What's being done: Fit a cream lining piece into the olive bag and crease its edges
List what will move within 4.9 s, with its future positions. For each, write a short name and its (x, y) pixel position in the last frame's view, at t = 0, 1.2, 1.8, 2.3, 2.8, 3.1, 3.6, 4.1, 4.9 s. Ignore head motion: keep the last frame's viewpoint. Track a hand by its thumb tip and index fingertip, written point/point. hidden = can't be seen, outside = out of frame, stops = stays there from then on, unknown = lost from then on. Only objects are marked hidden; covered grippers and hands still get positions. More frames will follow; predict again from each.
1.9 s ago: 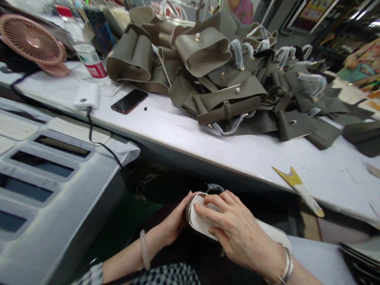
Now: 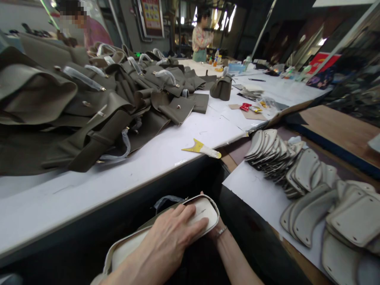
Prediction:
cream lining piece: (163, 237) (167, 239) (166, 240) (163, 239) (164, 234) (184, 221) (196, 215) (196, 213) (151, 248)
olive bag with wrapped handle: (159, 220) (182, 254) (179, 254) (177, 254) (176, 253) hidden hidden hidden (158, 267)
left hand: (182, 237)/(206, 227) (201, 196)/(210, 200) (202, 196)/(206, 200) (202, 197)/(206, 200) (201, 196)/(206, 200) (203, 195)/(204, 199) (207, 200)/(204, 203) (202, 196)/(202, 199) (117, 224)/(132, 215)
right hand: (199, 192)/(190, 203) (216, 197)/(205, 206) (213, 210)/(208, 201) (213, 210)/(206, 208) (211, 214)/(203, 208) (199, 223)/(203, 221) (201, 206)/(211, 203) (201, 208)/(205, 207) (143, 252)/(138, 254)

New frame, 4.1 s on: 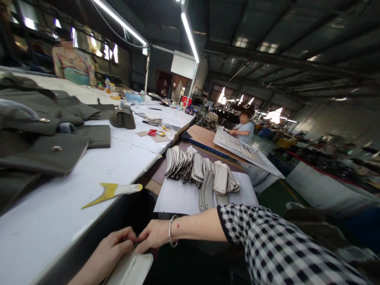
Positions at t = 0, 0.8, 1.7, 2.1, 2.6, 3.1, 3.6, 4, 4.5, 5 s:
cream lining piece: (129, 271) outside outside outside outside outside outside outside outside outside
left hand: (131, 244)/(132, 248) outside unknown
right hand: (133, 258)/(137, 253) outside unknown

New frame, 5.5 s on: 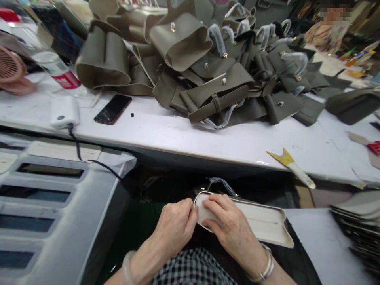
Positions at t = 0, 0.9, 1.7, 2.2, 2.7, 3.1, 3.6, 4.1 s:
olive bag with wrapped handle: (236, 201) (240, 200) (240, 199) (239, 198) (241, 200) (236, 202) (228, 200) (234, 201)
left hand: (196, 207)/(190, 219) (196, 202)/(194, 204) (196, 201)/(202, 193) (197, 202)/(201, 193) (199, 200)/(202, 191) (196, 200)/(200, 192) (189, 194)/(193, 188) (197, 202)/(201, 190)

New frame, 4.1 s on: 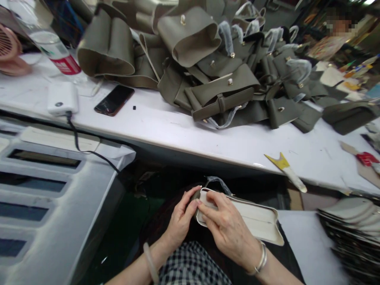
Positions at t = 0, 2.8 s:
olive bag with wrapped handle: (232, 200) (221, 194)
left hand: (196, 199)/(200, 188) (256, 216)/(266, 211)
right hand: (207, 214)/(195, 206) (233, 176)/(232, 184)

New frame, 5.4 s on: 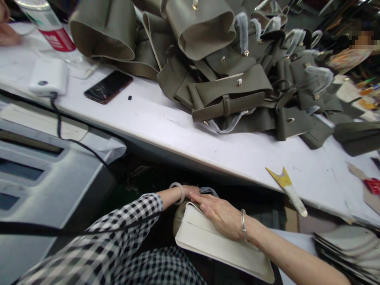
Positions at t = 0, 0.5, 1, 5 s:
cream lining piece: (223, 244) (223, 243) (228, 244) (221, 232)
right hand: (200, 205)/(190, 194) (195, 204)/(182, 197) (209, 211)/(196, 197) unknown

